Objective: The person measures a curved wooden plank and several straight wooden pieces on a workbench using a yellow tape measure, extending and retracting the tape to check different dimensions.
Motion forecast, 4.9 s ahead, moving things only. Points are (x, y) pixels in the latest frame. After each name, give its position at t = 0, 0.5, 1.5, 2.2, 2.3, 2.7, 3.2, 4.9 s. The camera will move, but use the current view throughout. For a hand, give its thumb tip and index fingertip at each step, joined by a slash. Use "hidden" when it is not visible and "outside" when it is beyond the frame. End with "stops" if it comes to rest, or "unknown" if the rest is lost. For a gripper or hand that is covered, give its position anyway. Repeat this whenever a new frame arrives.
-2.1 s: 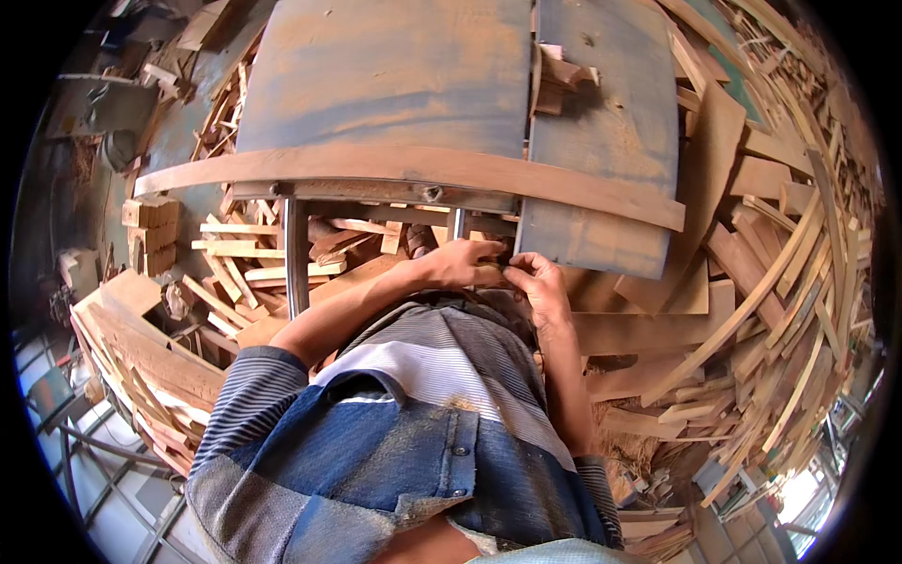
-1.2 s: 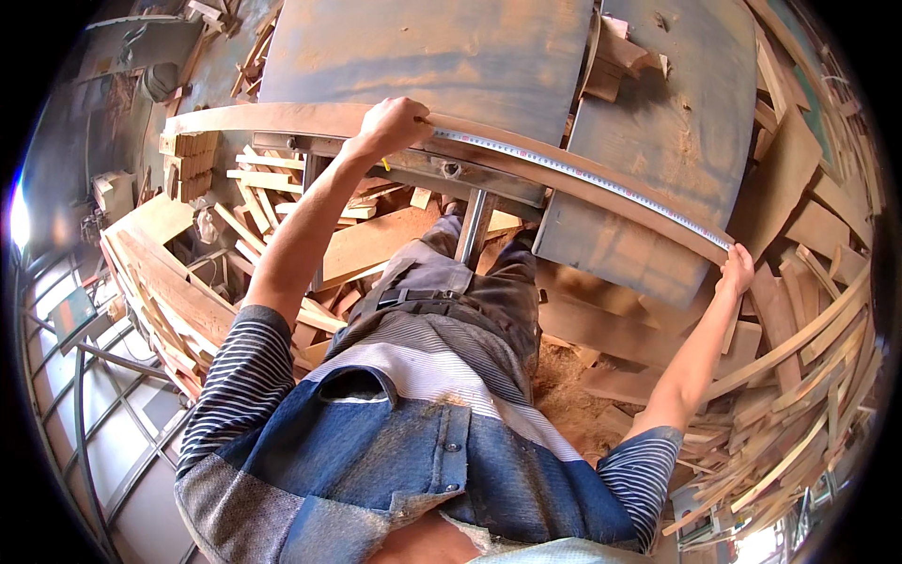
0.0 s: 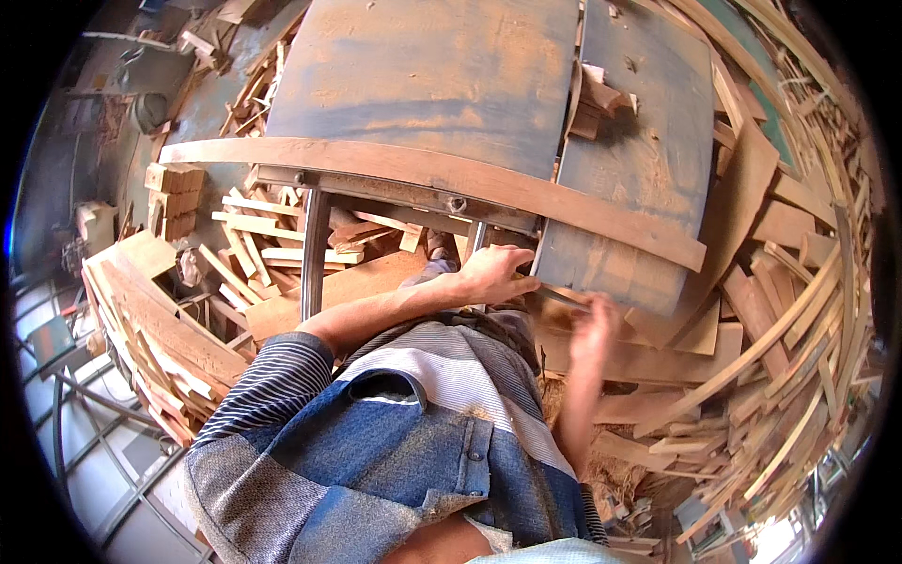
yellow tape measure: (521, 278) (527, 294) (534, 319) (529, 329) (530, 330) (535, 344) (613, 295) (577, 370)
long curved wooden plank: (444, 171) (444, 171) (490, 172) (495, 112) (492, 106) (381, 74) (372, 97) (379, 162)
grey sliding saw table: (423, 73) (423, 73) (464, 67) (466, 20) (462, 19) (455, 4) (441, 23) (445, 73)
short wooden offcut: hidden hidden hidden hidden hidden (644, 154) (644, 154) (618, 332)
left hand: (535, 285)/(528, 260) (547, 293)/(544, 262) (430, 182)/(437, 155) (446, 124)/(454, 93) (447, 120)/(456, 89) (454, 104)/(463, 71) (449, 128)/(455, 94) (429, 193)/(438, 152)
right hand: (599, 300)/(597, 299) (537, 280)/(526, 269) (552, 301)/(550, 299) (543, 311)/(542, 310) (544, 311)/(543, 310) (550, 325)/(547, 324) (628, 270)/(637, 267) (594, 348)/(592, 346)

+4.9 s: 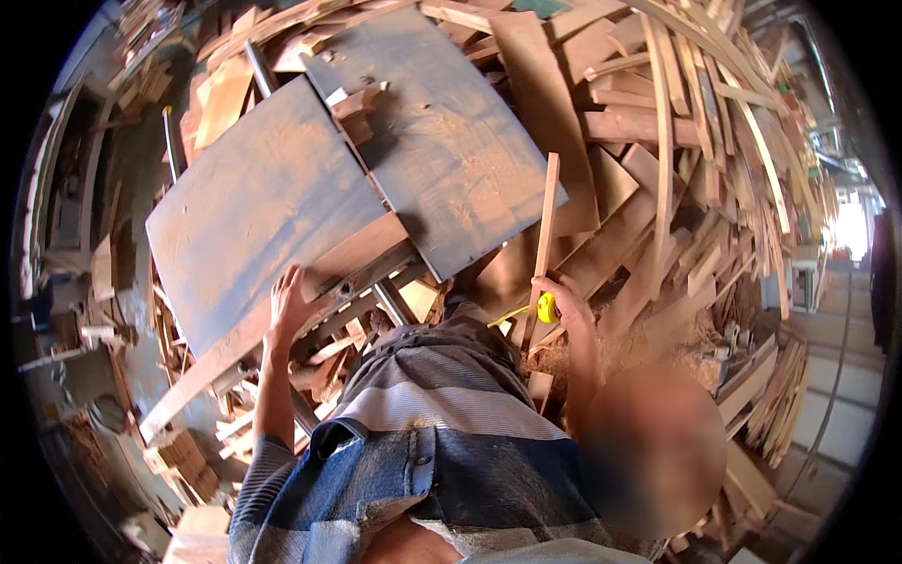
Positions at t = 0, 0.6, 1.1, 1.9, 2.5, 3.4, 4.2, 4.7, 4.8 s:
yellow tape measure: (547, 307) (553, 302) (542, 307) (617, 230) (516, 294) (500, 217) (534, 249) (524, 328) (524, 326)
long curved wooden plank: (275, 310) (271, 312) (274, 311) (268, 313) (280, 309) (300, 296) (291, 275) stops
short wooden offcut: (543, 251) (560, 250) (558, 254) (618, 193) (607, 130) stops
left hand: (324, 300)/(304, 268) (277, 322)/(264, 302) (272, 324)/(258, 303) (274, 316)/(260, 313) (294, 292)/(284, 300) (314, 312)/(287, 291) (285, 283)/(273, 283) (288, 282)/(272, 271) (288, 282)/(271, 271)
right hand: (539, 281)/(539, 280) (549, 270)/(553, 275) (542, 279)/(543, 282) (619, 203)/(616, 211) (503, 262)/(499, 263) (488, 188)/(485, 195) (519, 219)/(518, 230) (513, 310)/(512, 312) (512, 309)/(512, 310)

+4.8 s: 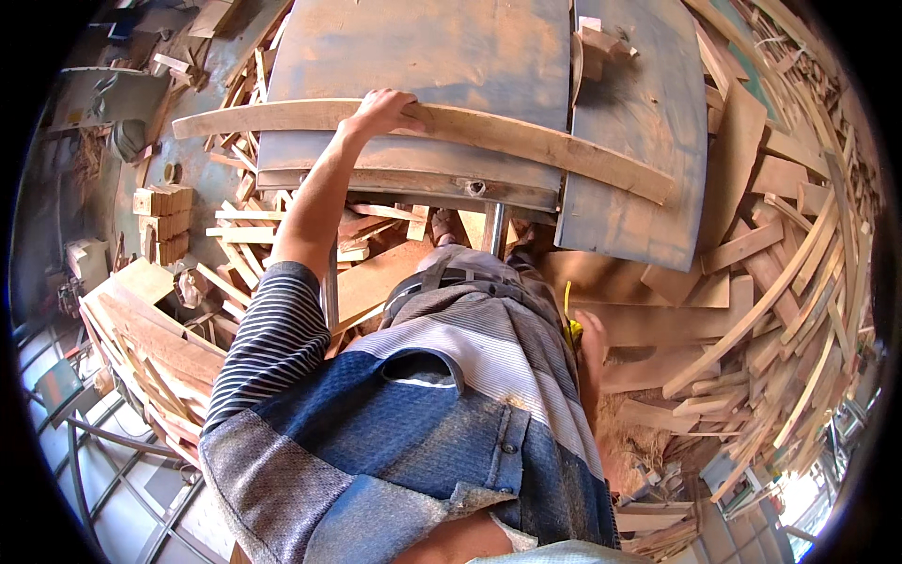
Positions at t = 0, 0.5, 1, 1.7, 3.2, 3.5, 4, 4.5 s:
yellow tape measure: (575, 333) (584, 320) (592, 297) (585, 286) (664, 203) (668, 183) (669, 170) (670, 165)
long curved wooden plank: (426, 120) (425, 151) (385, 143) (386, 145) (436, 109) (437, 90) (388, 79) (391, 66)
grey sliding saw table: (417, 68) (417, 68) (417, 68) (417, 68) (424, 41) (423, 22) (426, 14) (426, 3)
left hand: (419, 130)/(409, 109) (422, 161)/(411, 142) (439, 161)/(428, 133) (445, 162)/(431, 140) (431, 132)/(424, 107) (432, 115)/(426, 89) (432, 100)/(428, 77) (436, 87)/(434, 61)
right hand: (578, 311)/(576, 311) (597, 294)/(595, 294) (603, 272)/(601, 269) (592, 264)/(589, 263) (655, 183)/(665, 148) (657, 164)/(665, 129) (658, 151)/(666, 118) (657, 146)/(667, 115)

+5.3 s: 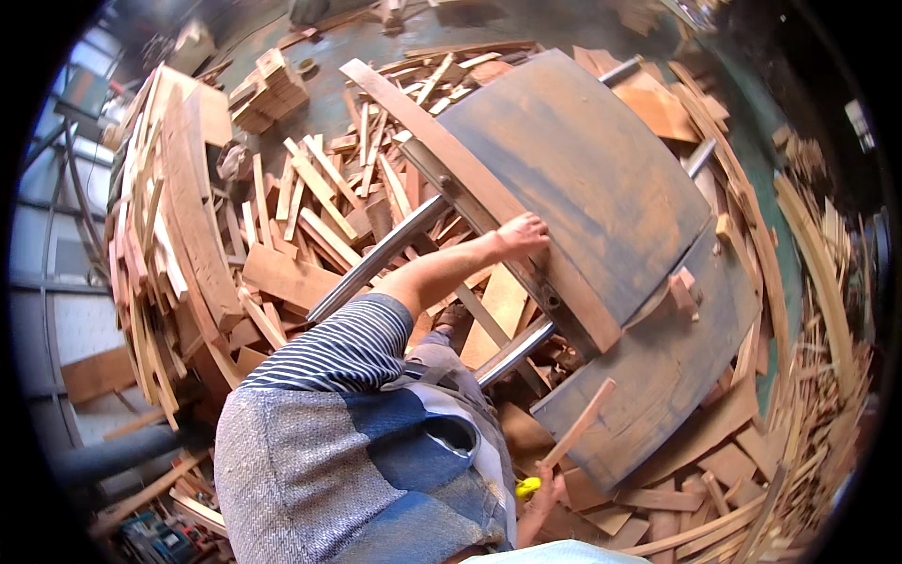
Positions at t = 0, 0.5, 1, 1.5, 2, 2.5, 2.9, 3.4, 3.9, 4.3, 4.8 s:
yellow tape measure: (527, 488) (534, 317) (533, 443) (507, 478) (514, 456) (584, 474) (601, 487) (608, 490) (606, 482) (607, 476) (608, 470)
long curved wooden plank: (486, 190) (455, 212) (445, 219) (445, 236) (453, 248) (507, 303) (529, 328) (540, 344) (549, 355) (547, 354) (543, 349)
grey sliding saw table: (578, 176) (553, 191) (543, 207) stops
small flat wooden offcut: (578, 426) (482, 49) hidden hidden hidden hidden hidden hidden hidden hidden hidden
left hand: (532, 259)/(539, 241) (506, 289)/(515, 271) (490, 308)/(517, 276) (456, 254)/(461, 242) (463, 262)/(460, 251) (543, 347)/(541, 329) (487, 312)/(517, 281) (474, 304)/(507, 276) (478, 303)/(501, 279) stops
right hand: (545, 462)/(547, 462) (530, 264)/(564, 235) (543, 409)/(553, 399) (528, 459)/(533, 452) (539, 433)/(554, 430) (617, 464)/(617, 460) (627, 479)/(622, 476) (632, 476)/(628, 476) (632, 473)/(629, 473) stops

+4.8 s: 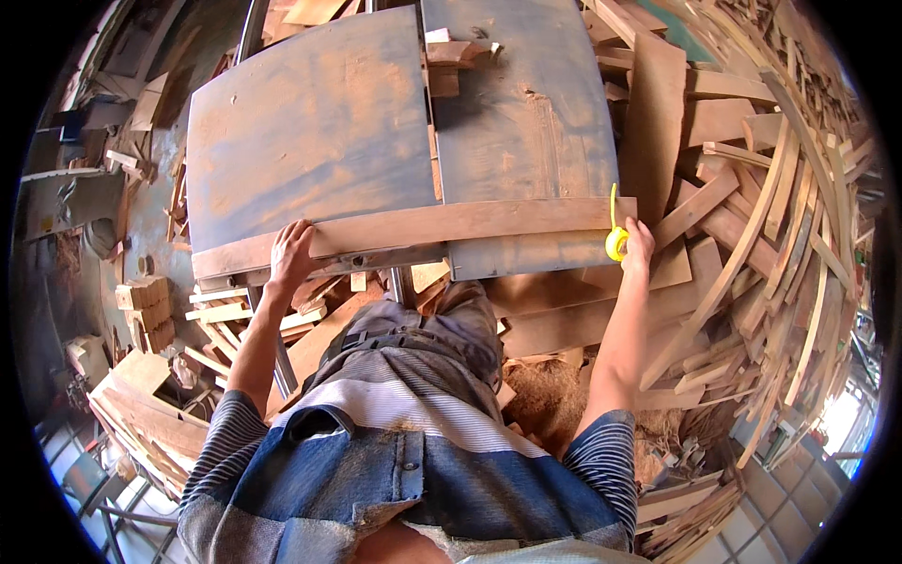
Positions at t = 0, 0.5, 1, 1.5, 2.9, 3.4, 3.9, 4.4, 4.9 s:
yellow tape measure: (617, 244) (635, 246) (597, 197) (595, 165) (571, 349) (541, 336) (638, 317) (538, 308) (551, 283)
long curved wooden plank: (414, 226) (401, 222) (381, 164) (313, 150) (312, 180) (321, 216) (323, 233) (334, 240) (386, 237)
grey sliding saw table: (310, 130) (314, 138) (316, 100) (310, 84) (310, 88) (321, 108) (320, 126) (294, 166) (294, 166)
short wooden offcut: hidden hidden hidden (543, 131) (585, 254) (592, 265) (677, 276) (700, 210) (700, 210)
left hand: (334, 255)/(319, 228) (330, 251)/(318, 222) (325, 196)/(317, 169) (324, 168)/(317, 141) (343, 196)/(333, 166) (335, 238)/(324, 199) (329, 246)/(321, 223) (349, 235)/(344, 228) (400, 231)/(393, 212)
right hand: (634, 221)/(638, 223) (639, 217)/(645, 217) (587, 175)/(591, 135) (582, 146)/(581, 109) (562, 314)/(586, 300) (554, 305)/(557, 310) (660, 295)/(658, 303) (550, 270)/(553, 263) (565, 249)/(560, 246)

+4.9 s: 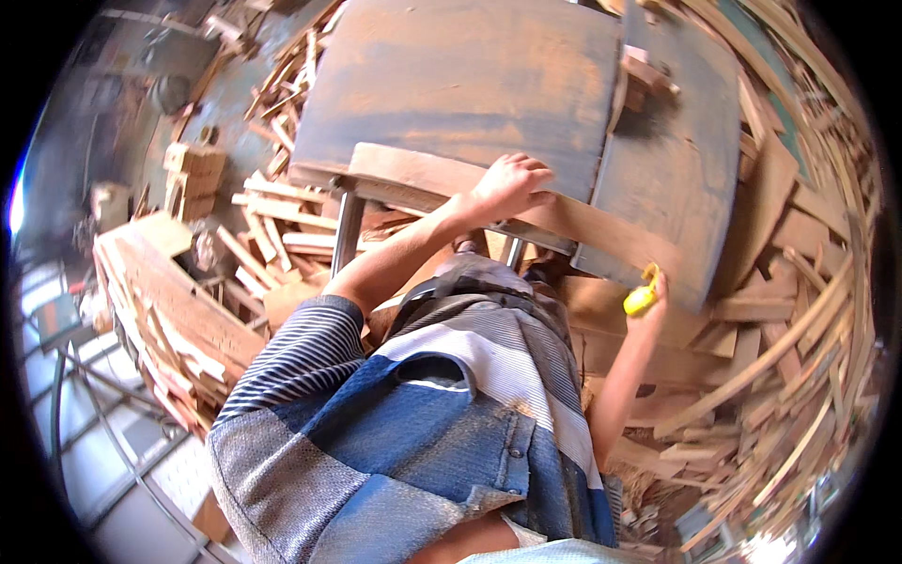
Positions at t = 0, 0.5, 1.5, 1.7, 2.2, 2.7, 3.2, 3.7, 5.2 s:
yellow tape measure: (640, 300) (652, 324) (651, 331) (656, 324) (651, 306) (689, 306) (682, 295) (667, 295) (689, 221)
long curved wooden plank: (519, 200) (513, 203) (543, 222) (560, 211) (526, 209) (531, 218) (525, 215) (542, 193) (500, 117)
grey sliding saw table: (458, 87) (458, 87) (458, 87) (458, 87) (458, 87) (458, 87) (458, 87) (458, 87) (480, 27)
left hand: (548, 201)/(545, 180) (473, 193)/(481, 193) (604, 267)/(598, 242) (603, 264)/(603, 234) (527, 237)/(531, 197) (526, 214)/(529, 202) (522, 228)/(527, 210) (517, 210)/(520, 188) (529, 145)/(527, 118)
right hand: (662, 275)/(657, 271) (664, 288)/(663, 288) (676, 312)/(678, 303) (679, 302)/(675, 297) (666, 277)/(663, 281) (696, 278)/(698, 283) (692, 269)/(692, 272) (684, 271)/(689, 275) (685, 198)/(706, 171)

